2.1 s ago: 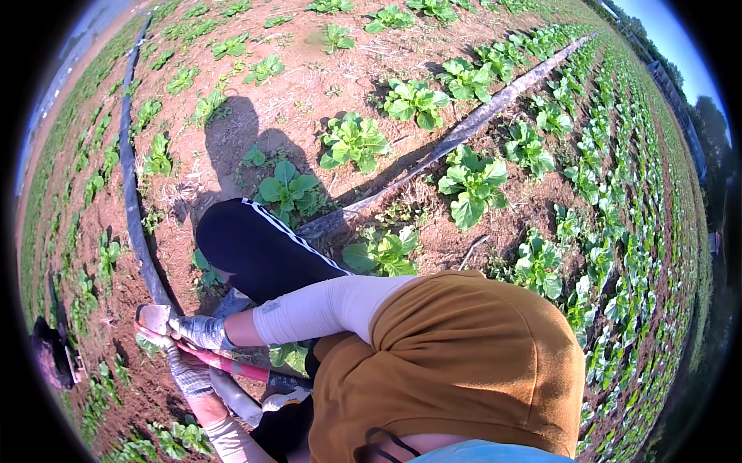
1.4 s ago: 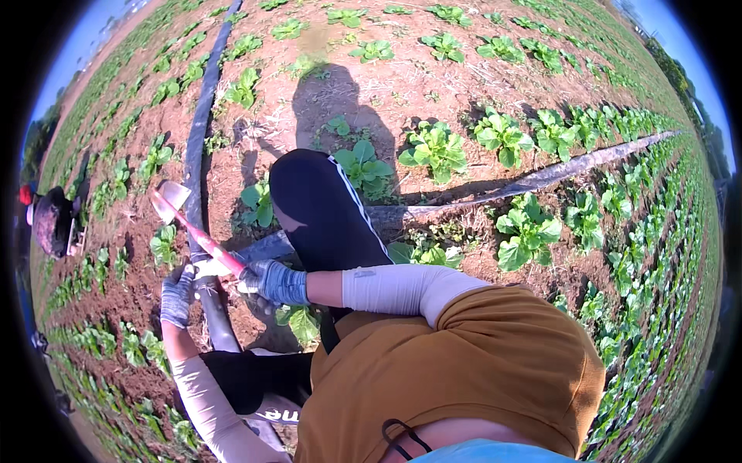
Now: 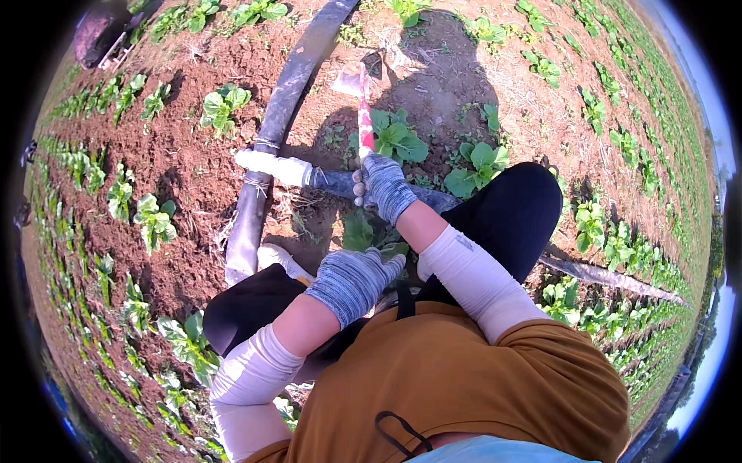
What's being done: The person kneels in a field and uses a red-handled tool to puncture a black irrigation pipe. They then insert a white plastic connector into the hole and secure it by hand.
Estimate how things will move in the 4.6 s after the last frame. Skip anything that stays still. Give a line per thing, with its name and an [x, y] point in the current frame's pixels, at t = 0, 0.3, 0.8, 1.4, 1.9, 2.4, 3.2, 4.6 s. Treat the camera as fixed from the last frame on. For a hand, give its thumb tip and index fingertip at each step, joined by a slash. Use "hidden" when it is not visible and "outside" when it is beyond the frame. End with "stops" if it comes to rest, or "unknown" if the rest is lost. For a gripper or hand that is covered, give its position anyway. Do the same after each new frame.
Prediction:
red-handled hand hoe: [365, 122] [347, 73] [328, 130] [324, 149] [332, 176] [355, 167] [357, 166] [368, 61]
left hand: [372, 279]/[395, 258] [357, 279]/[366, 262] [365, 264]/[372, 254] [382, 261]/[383, 247] [360, 258]/[362, 256] [357, 253]/[361, 247] [345, 249]/[351, 241] [338, 261]/[345, 249]
right hand: [364, 147]/[361, 161] [350, 83]/[347, 99] [325, 153]/[326, 166] [335, 174]/[336, 186] [342, 203]/[345, 216] [369, 195]/[372, 206] [369, 197]/[372, 212] [368, 81]/[364, 95]

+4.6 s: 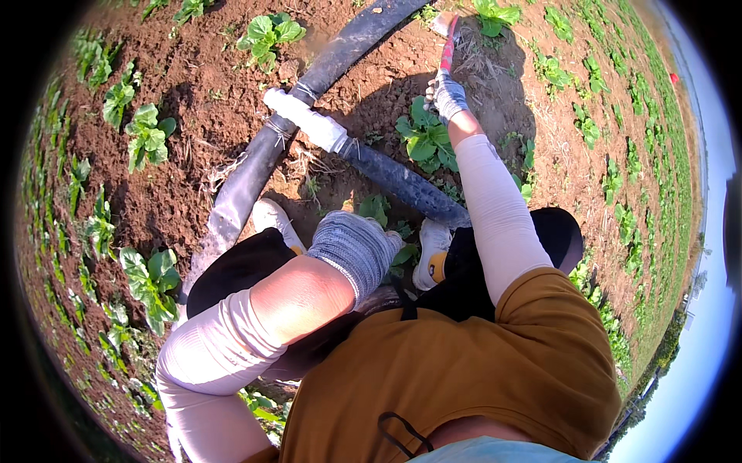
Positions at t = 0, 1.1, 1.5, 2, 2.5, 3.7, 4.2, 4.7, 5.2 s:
red-handled hand hoe: [448, 53] [482, 125] [461, 98] [477, 152] [457, 147] [477, 198] [476, 198] [498, 142] [490, 173]
left hand: [371, 256]/[378, 243] [351, 245]/[370, 215] [359, 227]/[368, 207] [341, 223]/[349, 200] [337, 202]/[351, 178] [316, 186]/[325, 164] [320, 187]/[332, 162] [326, 181]/[337, 157] [328, 191]/[342, 166]
right hand: [439, 72]/[428, 84] [488, 159]/[493, 168] [471, 125]/[475, 135] [482, 186]/[485, 196] [470, 184]/[477, 186] [479, 236]/[483, 242] [475, 234]/[478, 234] [482, 166]/[492, 164] [480, 209]/[492, 198]

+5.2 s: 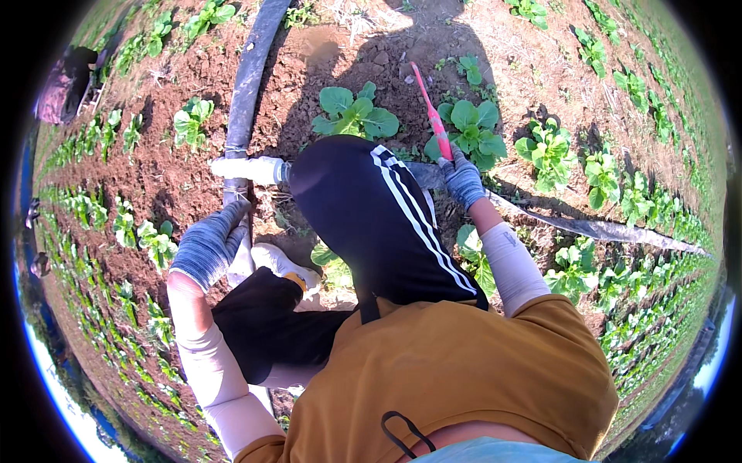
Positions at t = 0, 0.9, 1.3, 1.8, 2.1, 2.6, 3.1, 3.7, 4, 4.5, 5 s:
red-handled hand hoe: [434, 116] [480, 92] [482, 112] [507, 122] [507, 154] [476, 114] [450, 83] [450, 105] [447, 150] [433, 108] [420, 167]
right hand: [441, 157]/[453, 139] [477, 124]/[484, 119] [467, 133]/[480, 129] [502, 150]/[508, 147] [502, 187]/[506, 183] [468, 140]/[473, 140] [446, 117]/[450, 116] [446, 142]/[450, 132] [455, 200]/[460, 188] [435, 149]/[442, 140] [436, 212]/[442, 195]

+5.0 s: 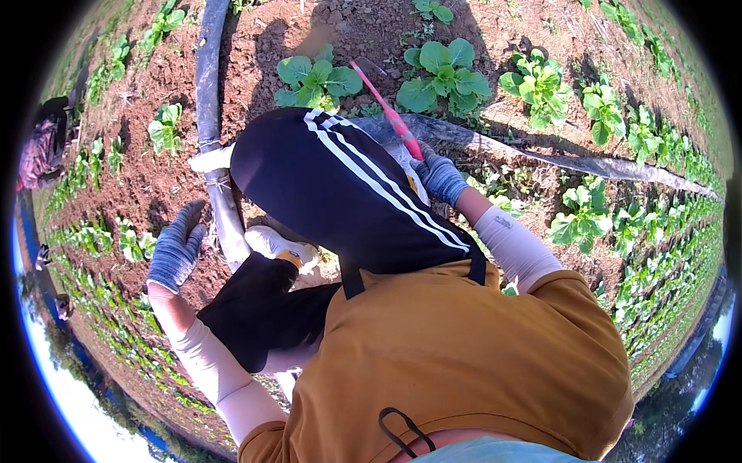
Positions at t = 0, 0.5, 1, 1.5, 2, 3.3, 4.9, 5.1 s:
red-handled hand hoe: [394, 118] [419, 143] [402, 160] [420, 106] [457, 154] [398, 61] [505, 114] [481, 142]
left hand: [200, 225]/[199, 201] [185, 241]/[183, 220] [181, 248]/[177, 226] [188, 235]/[187, 214] [184, 243]/[183, 222] [191, 227]/[191, 204] stops
right hand: [418, 164]/[424, 145] [452, 183]/[453, 163] [434, 197]/[434, 178] [441, 145]/[446, 132] [486, 197]/[486, 182] [416, 81]/[409, 95] [495, 142]/[508, 130] [473, 173]/[487, 159]

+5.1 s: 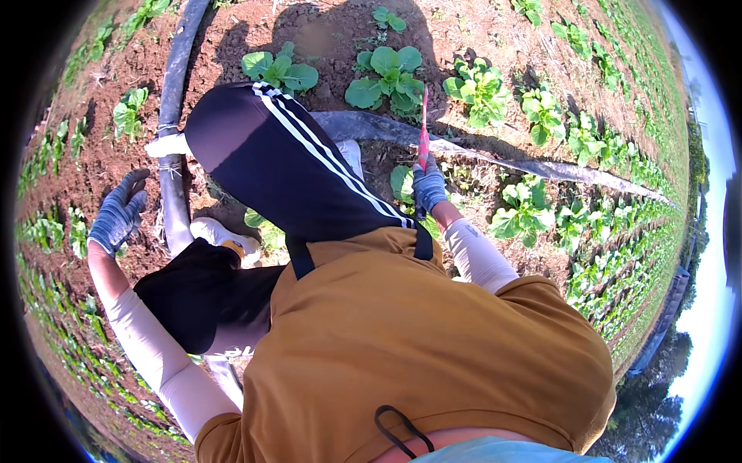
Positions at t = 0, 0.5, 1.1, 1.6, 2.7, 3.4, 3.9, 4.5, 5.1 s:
red-handled hand hoe: [423, 139] [423, 145] [405, 153] [438, 120] [474, 143] [469, 172] [463, 145] outside [196, 94]
left hand: [141, 194]/[145, 170] [140, 198]/[144, 174] [145, 195]/[148, 172] [144, 200]/[147, 180] [143, 201]/[146, 178] [144, 200]/[147, 179] [144, 200]/[146, 177] [128, 217]/[126, 195] [137, 215]/[130, 197]
right hand: [415, 167]/[429, 156] [415, 175]/[429, 165] [403, 187]/[413, 170] [434, 147]/[438, 139] [472, 170]/[470, 176] [469, 201]/[476, 202] [464, 165]/[458, 179] outside/[445, 5] [226, 93]/[240, 99]

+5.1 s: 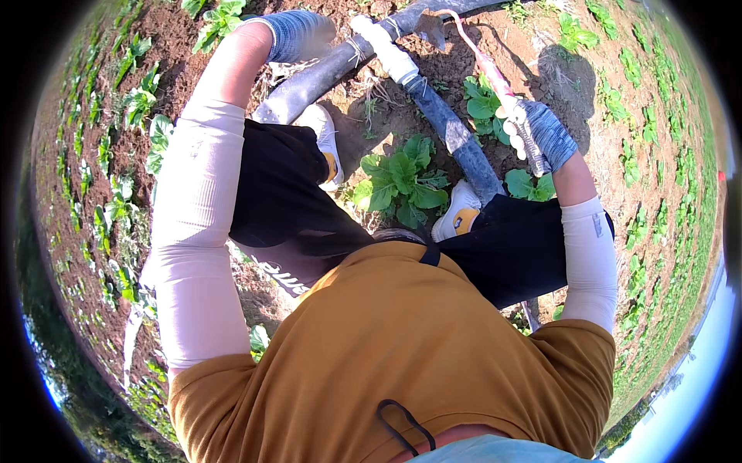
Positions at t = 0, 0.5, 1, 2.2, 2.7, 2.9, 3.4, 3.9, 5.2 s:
red-handled hand hoe: [489, 69] [434, 42] [366, 35] [376, 82] [376, 60] [366, 79] [375, 84] [388, 90] [443, 8]
left hand: [325, 51]/[332, 31] outside outside [397, 14]/[371, 17] [397, 9]/[366, 6] outside/[344, 11] [391, 16]/[368, 15] [399, 23]/[383, 29] outside
right hand: [508, 103]/[504, 116] [454, 102]/[455, 103] [405, 83]/[419, 73] [421, 29]/[394, 27] [399, 49]/[381, 51] [349, 95]/[340, 106] [402, 43]/[432, 12] [383, 44]/[397, 27] [469, 44]/[469, 47]

